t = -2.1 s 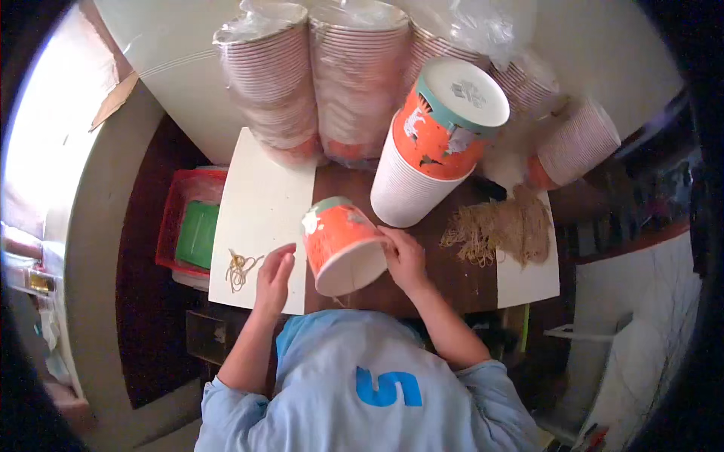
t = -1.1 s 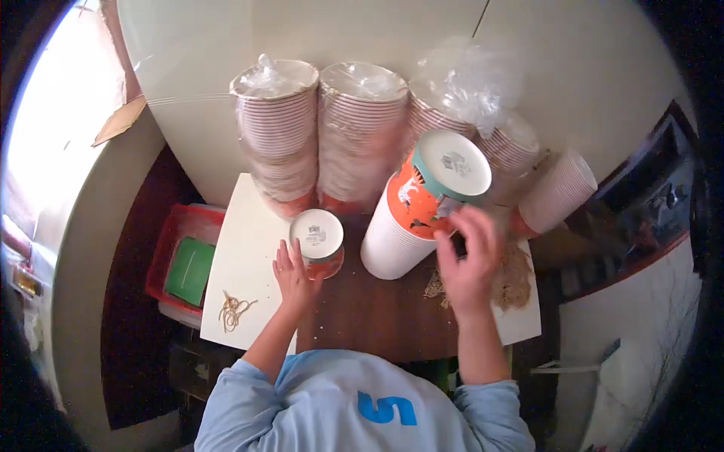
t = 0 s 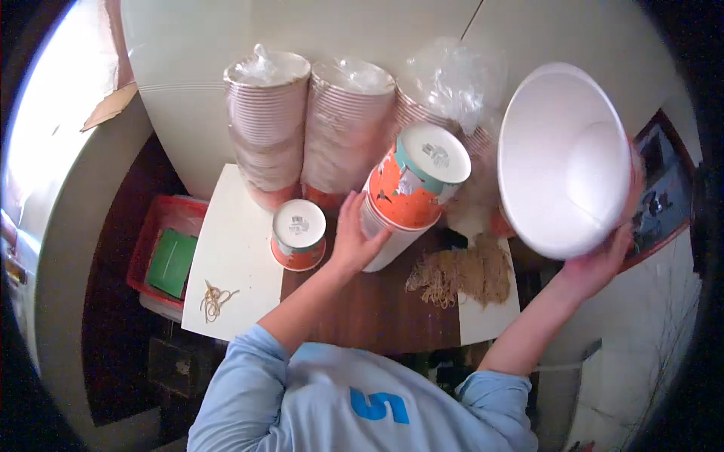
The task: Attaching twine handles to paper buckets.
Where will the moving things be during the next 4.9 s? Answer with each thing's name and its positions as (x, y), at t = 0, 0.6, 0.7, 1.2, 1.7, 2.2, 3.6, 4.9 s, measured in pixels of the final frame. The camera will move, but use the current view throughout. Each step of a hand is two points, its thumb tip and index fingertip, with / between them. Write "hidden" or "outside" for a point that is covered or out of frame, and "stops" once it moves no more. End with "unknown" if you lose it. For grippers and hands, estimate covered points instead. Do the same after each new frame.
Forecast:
orange and green paper bucket: (568, 162) (358, 323) (354, 317) (355, 318) (363, 306) (363, 306) (364, 308) (369, 317)
strand of tan twine: hidden hidden hidden hidden (396, 300) (412, 304) (502, 245) (390, 298)
left hand: (389, 229)/(361, 192) (326, 318)/(331, 302) (324, 315)/(330, 298) (326, 323)/(321, 303) (389, 301)/(385, 295) (360, 331)/(358, 332) (334, 293)/(334, 284) (325, 304)/(330, 302)
right hand: (627, 226)/(621, 206) (388, 299)/(384, 302) (408, 279)/(408, 278) (411, 267)/(413, 257) (396, 302)/(397, 295) (369, 334)/(372, 326) (548, 220)/(545, 215) (346, 301)/(348, 305)

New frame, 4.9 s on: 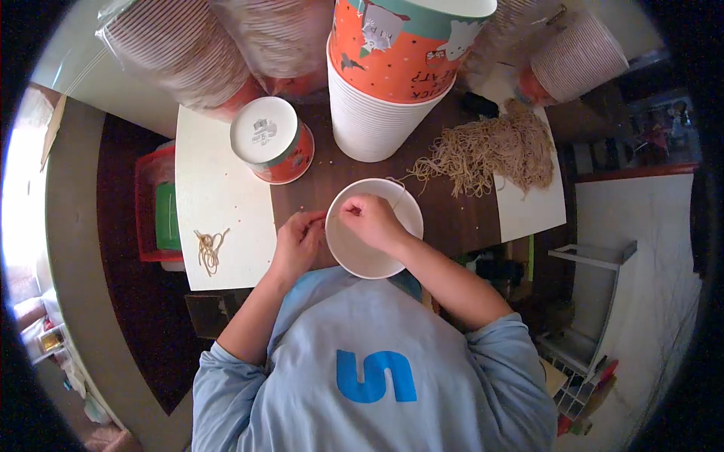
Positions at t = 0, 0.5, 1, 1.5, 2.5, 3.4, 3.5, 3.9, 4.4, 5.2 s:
orange and green paper bucket: (374, 228) (373, 228) (376, 222) (385, 210) (394, 190) (380, 189) stops
strand of tan twine: (398, 199) (395, 202) (337, 228) (340, 238) (355, 238) stops
left hand: (317, 222)/(324, 217) (320, 222)/(324, 214) (320, 232)/(324, 233) (328, 258)/(333, 260) (345, 258)/(348, 245) (356, 244)/(359, 248) (355, 245)/(358, 250) stops
right hand: (341, 213)/(346, 216) (337, 216)/(340, 217) (352, 226)/(358, 211) (342, 275)/(338, 274) (354, 250)/(356, 249) (362, 245)/(363, 241) (362, 242)/(358, 239) (362, 242)/(351, 242) (365, 244)/(357, 245) (366, 244)/(359, 245)

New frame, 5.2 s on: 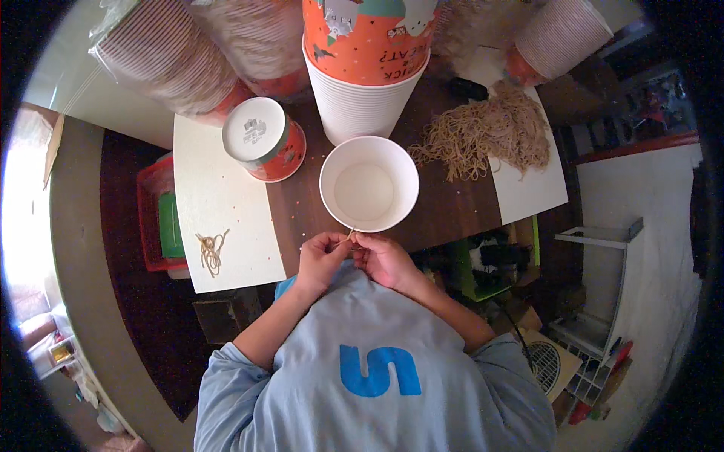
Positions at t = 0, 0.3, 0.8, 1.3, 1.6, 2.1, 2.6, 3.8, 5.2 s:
orange and green paper bucket: (369, 184) (367, 185) (368, 185) (368, 184) (367, 181) (349, 181) (341, 183) (372, 202) (366, 195)
strand of tan twine: (351, 235) (348, 239) (350, 238) (351, 239) (348, 235) (351, 239) (348, 243) (315, 247) (347, 221)
left hand: (349, 242)/(350, 240) (347, 249)/(344, 238) (344, 246)/(344, 238) (343, 244)/(343, 239) (339, 242)/(342, 241) (332, 234)/(336, 235) (337, 246)/(343, 251) (293, 264)/(298, 267) (326, 235)/(340, 247)
right hand: (360, 235)/(353, 236) (359, 234)/(350, 231) (357, 234)/(351, 234) (359, 232)/(353, 231) (356, 231)/(349, 230) (364, 226)/(367, 224) (367, 235)/(371, 225) (399, 251)/(390, 211) (357, 217)/(357, 214)

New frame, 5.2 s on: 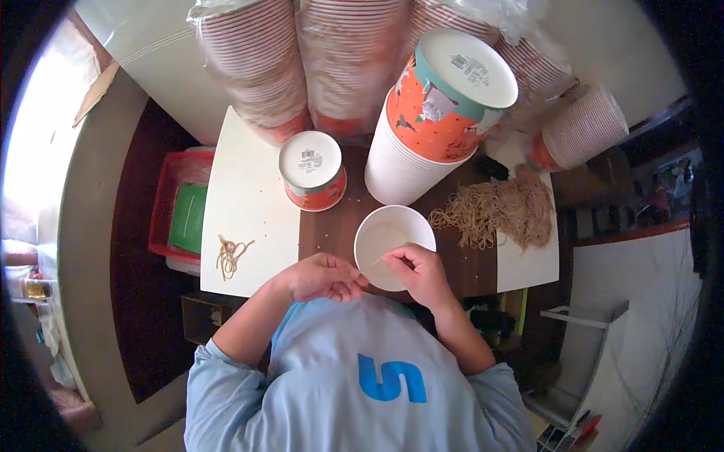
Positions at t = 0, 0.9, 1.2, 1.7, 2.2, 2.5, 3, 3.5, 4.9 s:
orange and green paper bucket: (394, 246) (394, 246) (394, 246) (394, 246) (375, 257) (374, 262) (379, 266) (395, 263) (395, 264)
strand of tan twine: (377, 262) (365, 269) (369, 271) (386, 270) (399, 270) (395, 276) (396, 276) (385, 251) (413, 263)
left hand: (356, 270)/(364, 283) (360, 265)/(367, 278) (363, 272)/(367, 279) (358, 247)/(355, 236) (348, 229)/(350, 225) (348, 233)/(350, 229) (356, 237)/(350, 232) (356, 254)/(356, 246) (353, 246)/(357, 244)
right hand: (387, 261)/(387, 258) (375, 270)/(373, 266) (375, 271)/(375, 268) (393, 248)/(394, 245) (402, 231)/(406, 233) (405, 236)/(407, 236) (403, 236)/(406, 239) (380, 249)/(382, 249) (366, 247)/(368, 246)

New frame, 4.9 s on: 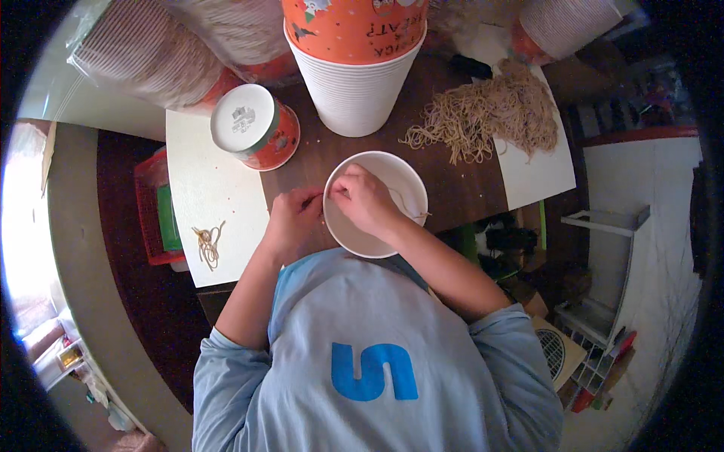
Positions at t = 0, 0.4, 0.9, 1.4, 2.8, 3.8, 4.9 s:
orange and green paper bucket: (376, 205) (369, 200) (365, 194) (365, 198) (353, 198) (377, 173) (362, 163)
strand of tan twine: (396, 199) (335, 208) (335, 229) (320, 219) (316, 232) (367, 218) (357, 211)
left hand: (320, 196)/(326, 192) (306, 220)/(312, 221) (311, 229)/(314, 230) (321, 233)/(329, 234) (315, 244)/(315, 242) (363, 229)/(362, 226) (359, 223)/(352, 213)
right hand: (336, 194)/(338, 192) (337, 228)/(346, 203) (352, 242)/(354, 235) (329, 204)/(330, 198) (330, 251)/(325, 245) (378, 217)/(375, 221) (366, 207)/(357, 214)

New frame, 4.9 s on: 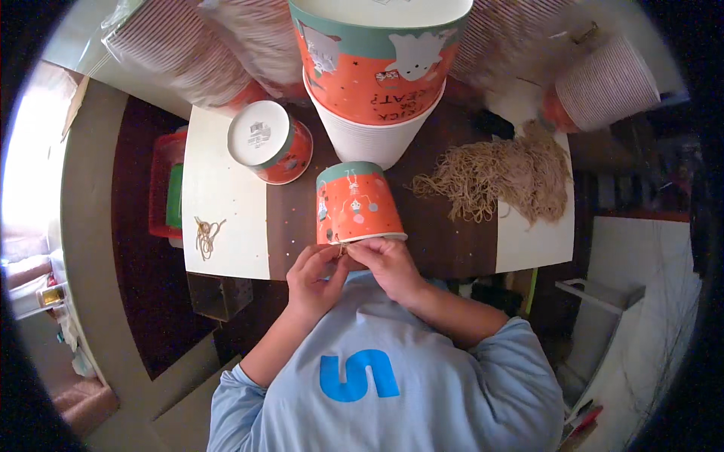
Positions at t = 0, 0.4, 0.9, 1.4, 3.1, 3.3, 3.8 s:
orange and green paper bucket: (358, 206) (357, 207) (384, 233) (409, 227) (385, 231) (375, 240) (360, 238)
strand of tan twine: (343, 249) (344, 249) (333, 242) (355, 241) (357, 257) (367, 242) (374, 264)
left hand: (341, 260)/(337, 250) (340, 259)/(337, 252) (324, 246)/(326, 245) (340, 246)/(344, 248) (336, 252)/(341, 251) (344, 254)/(347, 248) (328, 251)/(322, 232)
right hand: (352, 247)/(344, 251) (351, 255)/(349, 253) (401, 205)/(387, 192) (379, 230)/(368, 208) (367, 263)/(368, 259) (390, 239)/(386, 249) (418, 277)/(422, 282)

